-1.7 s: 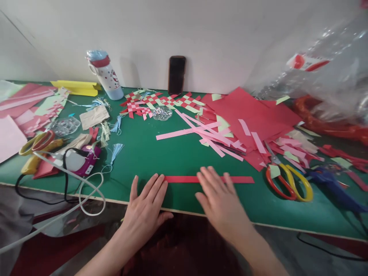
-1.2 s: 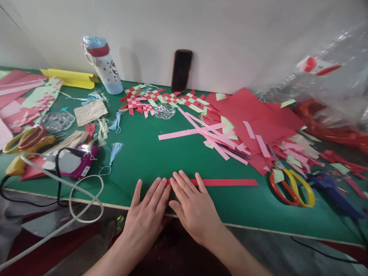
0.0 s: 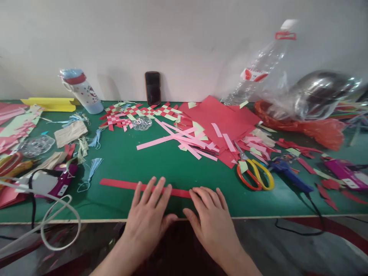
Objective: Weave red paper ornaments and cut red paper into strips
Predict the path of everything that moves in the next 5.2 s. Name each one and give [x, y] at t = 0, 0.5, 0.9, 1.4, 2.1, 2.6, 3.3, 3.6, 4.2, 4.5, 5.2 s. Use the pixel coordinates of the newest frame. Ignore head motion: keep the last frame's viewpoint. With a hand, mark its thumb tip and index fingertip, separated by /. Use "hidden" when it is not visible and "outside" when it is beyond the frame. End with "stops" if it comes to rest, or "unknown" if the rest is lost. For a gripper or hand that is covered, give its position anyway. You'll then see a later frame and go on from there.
long folded red paper strip: [148, 188] [136, 190] [138, 190] [146, 181] [148, 180] [147, 179] [147, 179] [147, 180] [147, 181] stops
slim pink craft knife: hidden hidden hidden [225, 169] [202, 207] [208, 205] [203, 205] [201, 205] [202, 204] [200, 203] [200, 201]
left hand: [171, 208]/[169, 186] [174, 218]/[171, 192] [175, 213]/[172, 192] [174, 214]/[173, 193] [172, 197]/[174, 195] [173, 192]/[175, 196] [173, 193]/[175, 195] [172, 195]/[175, 195] [173, 210]/[177, 198] [172, 219]/[175, 198] [171, 223]/[176, 199]
right hand: [187, 207]/[188, 192] [206, 150]/[203, 147] [211, 148]/[206, 142] [228, 172]/[229, 170] [214, 215]/[204, 203] [219, 213]/[209, 202] [216, 212]/[201, 202] [215, 211]/[201, 202] [212, 210]/[197, 201] [209, 208]/[196, 200] [208, 203]/[195, 197]

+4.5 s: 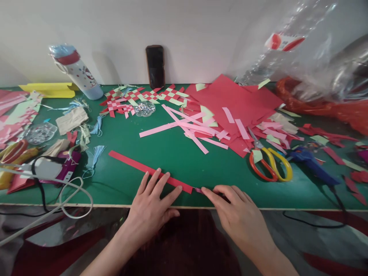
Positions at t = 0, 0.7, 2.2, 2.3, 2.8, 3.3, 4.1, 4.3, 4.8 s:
right hand: [217, 198]/[202, 189] [216, 193]/[201, 186] [212, 191]/[197, 185] [212, 190]/[198, 185] [211, 187]/[198, 183] [209, 190]/[196, 184] [210, 190]/[195, 186] [209, 193]/[195, 188] [206, 190]/[192, 186]

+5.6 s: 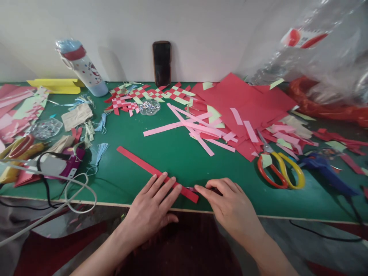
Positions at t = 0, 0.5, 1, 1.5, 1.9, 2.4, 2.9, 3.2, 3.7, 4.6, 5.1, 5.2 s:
long folded red paper strip: [156, 172] [156, 174] [156, 174] [156, 174] [157, 174] [159, 177] [158, 177] [159, 177] [159, 177] [159, 177] [161, 181] [161, 181]
slim pink craft knife: [205, 189] [202, 188] [201, 188] [200, 186] [199, 187] [199, 189] [198, 189] [196, 187] [195, 187] [191, 183] [190, 186] [193, 186]
left hand: [178, 216]/[182, 189] [175, 217]/[175, 182] [174, 216]/[172, 180] [175, 217]/[172, 181] [173, 215]/[173, 181] [173, 217]/[170, 182] [172, 217]/[168, 183] [173, 217]/[169, 183] [168, 211]/[162, 177] [168, 213]/[160, 177] [168, 211]/[162, 180] [168, 210]/[163, 180]
right hand: [209, 191]/[195, 186] [205, 192]/[192, 186] [205, 190]/[192, 186] [203, 187]/[190, 183] [200, 189]/[188, 184] [201, 190]/[188, 186] [201, 191]/[187, 185] [198, 188]/[185, 184] [199, 189]/[185, 185] [194, 185]/[182, 181] stops

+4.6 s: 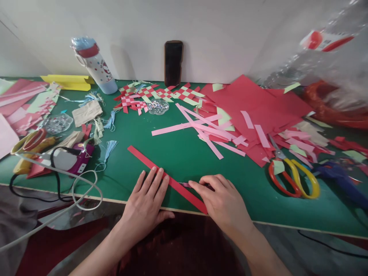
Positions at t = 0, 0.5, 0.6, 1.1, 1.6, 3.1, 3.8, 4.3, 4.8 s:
long folded red paper strip: [167, 178] [169, 182] [169, 182] [169, 182] [169, 182] [173, 184] stops
right hand: [202, 188]/[189, 183] [201, 192]/[188, 186] [202, 191]/[190, 185] [199, 189]/[185, 183] [199, 187]/[188, 182] [194, 187]/[183, 181] [200, 189]/[188, 183] [198, 186]/[186, 181] [196, 184]/[183, 180]

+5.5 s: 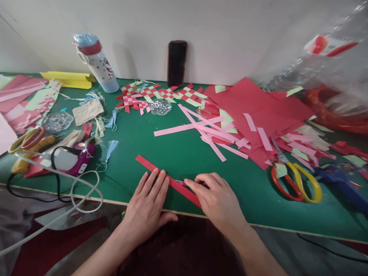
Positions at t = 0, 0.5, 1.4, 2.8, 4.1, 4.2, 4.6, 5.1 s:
long folded red paper strip: [177, 186] [180, 189] [185, 194] [186, 194] [188, 196] [188, 196] [189, 197] [192, 199]
slim pink craft knife: [195, 183] [196, 183] [202, 188] [199, 185] [198, 187] [197, 186] [199, 187] [202, 190]
right hand: [196, 186]/[185, 181] [198, 186]/[185, 180] [204, 190]/[192, 184] [200, 188]/[189, 182] [199, 189]/[188, 183] [198, 189]/[187, 183] [201, 190]/[189, 183] [204, 194]/[192, 188]

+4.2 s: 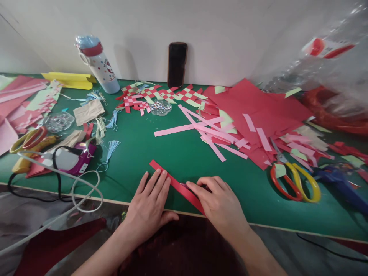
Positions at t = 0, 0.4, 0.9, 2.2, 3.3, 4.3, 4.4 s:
long folded red paper strip: [189, 195] [189, 197] [192, 199] [191, 197] [190, 197] [200, 208] [201, 209]
right hand: [198, 189]/[187, 183] [201, 190]/[189, 183] [204, 194]/[192, 187] [199, 189]/[189, 184] [197, 185]/[186, 180] [237, 186]/[228, 173] [289, 182]/[286, 168]

